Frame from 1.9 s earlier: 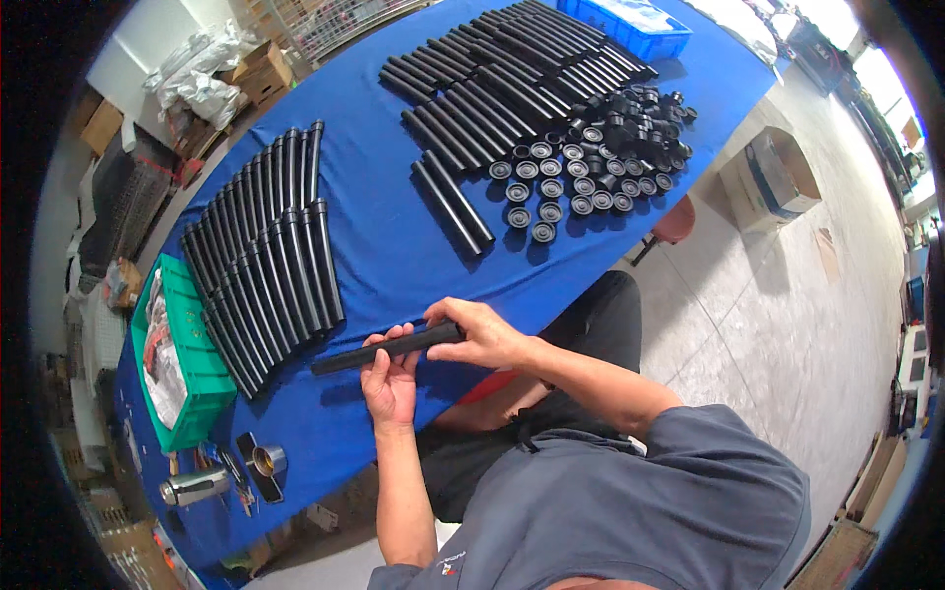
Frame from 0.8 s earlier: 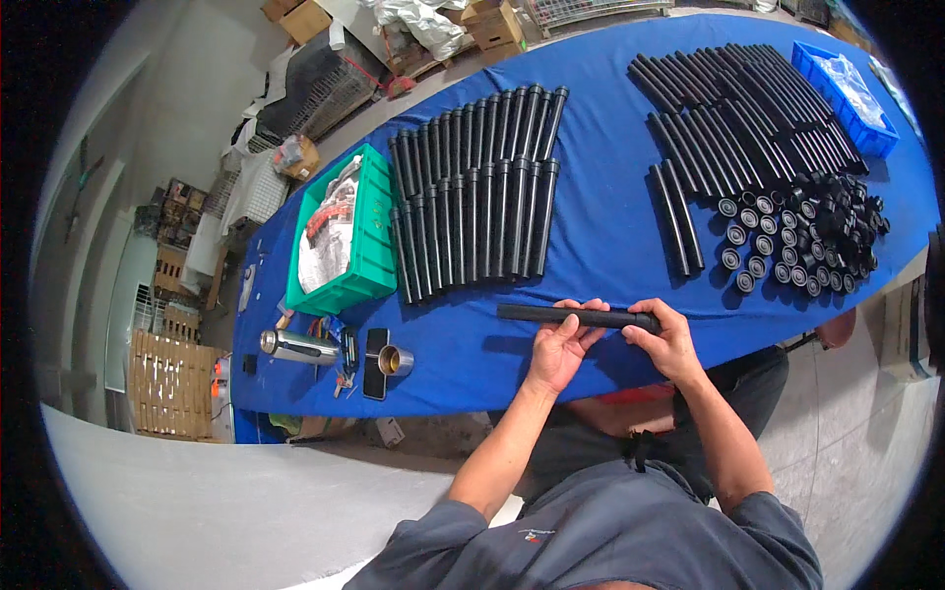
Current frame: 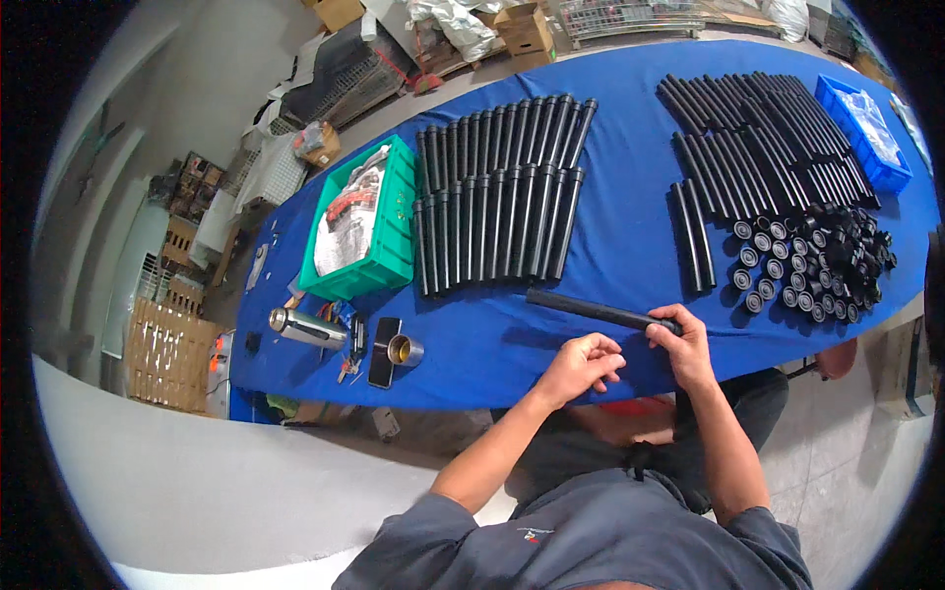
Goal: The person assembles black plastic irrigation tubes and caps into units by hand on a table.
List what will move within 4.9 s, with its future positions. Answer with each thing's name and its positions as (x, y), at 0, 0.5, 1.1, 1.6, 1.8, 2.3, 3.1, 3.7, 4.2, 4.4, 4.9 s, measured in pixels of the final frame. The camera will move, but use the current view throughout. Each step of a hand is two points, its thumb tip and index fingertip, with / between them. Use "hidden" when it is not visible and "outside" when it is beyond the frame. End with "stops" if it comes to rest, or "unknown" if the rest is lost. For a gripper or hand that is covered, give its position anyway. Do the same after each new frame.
black plastic tube with cap: (604, 313) (589, 341) (553, 339) (524, 306) (409, 247) (411, 241) (417, 242) stops
left hand: (614, 351)/(617, 345) (580, 357)/(579, 331) (542, 357)/(536, 337) (513, 325)/(499, 307) (423, 251)/(411, 255) (416, 242)/(404, 249) (420, 238)/(407, 247) (472, 252)/(477, 243) (760, 453)/(753, 464) (670, 384)/(659, 378) (683, 261)/(681, 225)
right hand: (648, 329)/(649, 319) (632, 335)/(632, 322) (589, 325)/(576, 313) (584, 307)/(567, 277) (584, 307)/(565, 282) (583, 305)/(567, 292) (582, 305)/(567, 294) (581, 306)/(574, 303) (565, 314)/(559, 308) (571, 314)/(568, 304) (691, 390)/(698, 387)

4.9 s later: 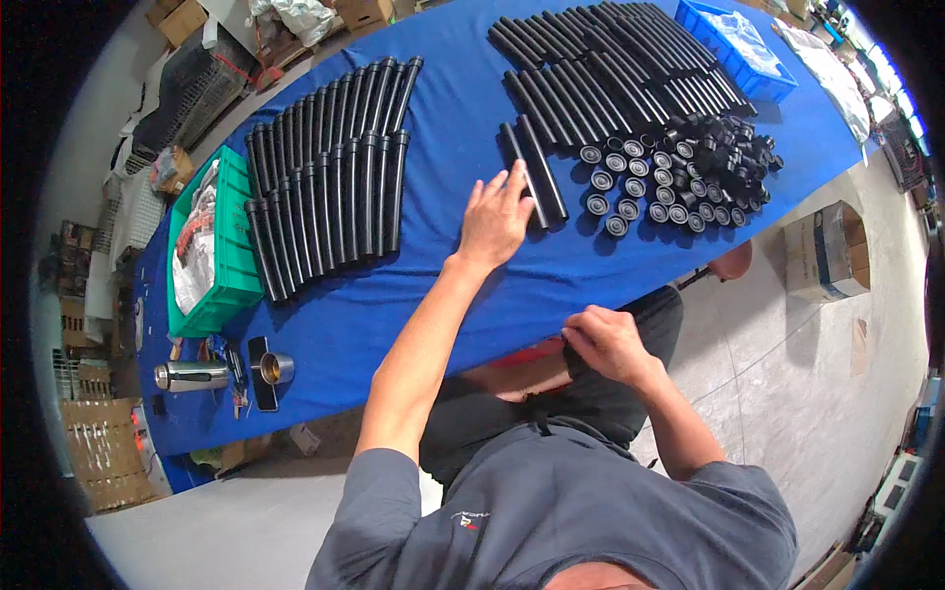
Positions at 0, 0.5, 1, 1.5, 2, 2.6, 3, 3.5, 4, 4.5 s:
black plastic tube: (524, 174) (492, 212) (390, 312) (397, 309) (396, 318) (389, 308) (423, 305) (418, 300) (382, 302) (414, 304)
round black plastic cap: (616, 226) (616, 226) (507, 226) (504, 208) stops
left hand: (532, 200)/(523, 163) (505, 230)/(502, 215) (413, 307)/(397, 300) (413, 300)/(403, 295) (396, 315)/(391, 303) (396, 317)/(397, 296) (413, 325)/(408, 298) (410, 327)/(397, 306) (403, 310)/(393, 294) (402, 323)/(416, 330)
right hand: (572, 330)/(578, 325) (615, 248)/(618, 215) (525, 236)/(514, 219) (479, 274)/(475, 260) (437, 288)/(436, 284) (438, 271)/(421, 265) (452, 311)/(412, 301) (450, 301)/(411, 288) (454, 309)/(411, 278) (456, 299)/(417, 290)

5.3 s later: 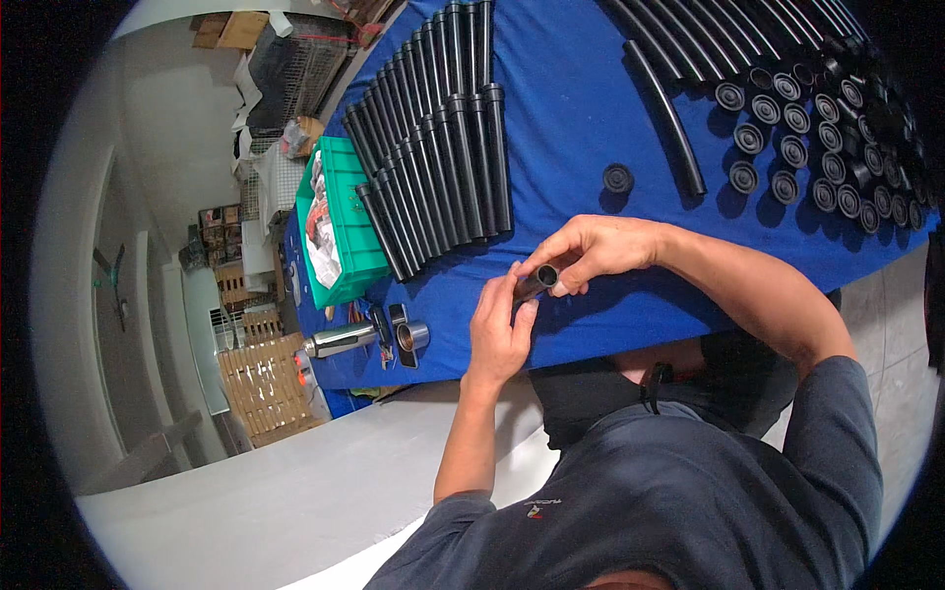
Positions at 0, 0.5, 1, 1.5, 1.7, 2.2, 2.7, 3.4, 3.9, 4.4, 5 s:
black plastic tube: (527, 288) (522, 289) (485, 288) (490, 283) (495, 282) (493, 280) (494, 276) (512, 272) (519, 272) (508, 279) (508, 275)
round black plastic cap: (617, 178) (617, 178) (592, 202) (569, 224) (571, 240) (562, 249) (561, 251) (580, 233) (582, 241) (563, 250) (563, 250)
left hand: (530, 300)/(520, 278) (520, 311)/(551, 294) (512, 274)/(510, 258) (524, 269)/(511, 253) (529, 268)/(516, 254) (527, 266)/(517, 255) (527, 261)/(523, 251) (500, 280)/(497, 260) (503, 284)/(499, 263) (493, 292)/(488, 272) (488, 287)/(490, 267)
right hand: (558, 295)/(519, 278) (555, 290)/(532, 269) (592, 200)/(604, 164) (580, 240)/(561, 211) (577, 260)/(560, 231) (567, 265)/(549, 239) (567, 266)/(548, 239) (572, 253)/(562, 229) (569, 266)/(564, 238) (556, 270)/(555, 244) (552, 274)/(552, 252)

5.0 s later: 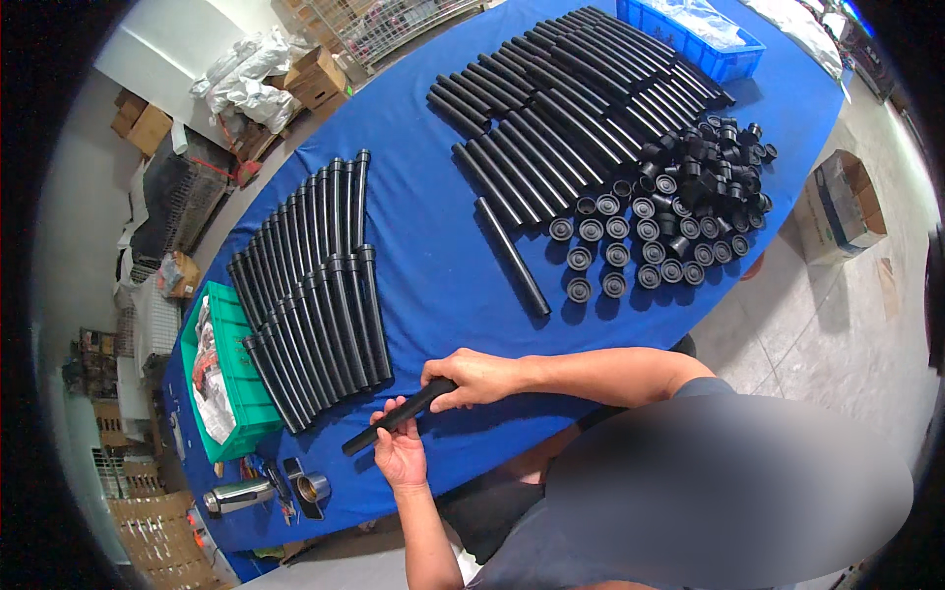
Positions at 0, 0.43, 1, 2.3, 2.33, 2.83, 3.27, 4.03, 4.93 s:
round black plastic cap: (442, 386) (442, 390) (443, 392) (441, 396) (441, 397) (442, 391) (438, 399) (443, 396) (460, 355)
right hand: (436, 409)/(431, 391) (438, 408)/(431, 390) (438, 410)/(429, 391) (436, 408)/(426, 389) (437, 410)/(426, 391) (442, 412)/(429, 393) (438, 411)/(427, 389) (442, 411)/(432, 390) (450, 376)/(445, 370)

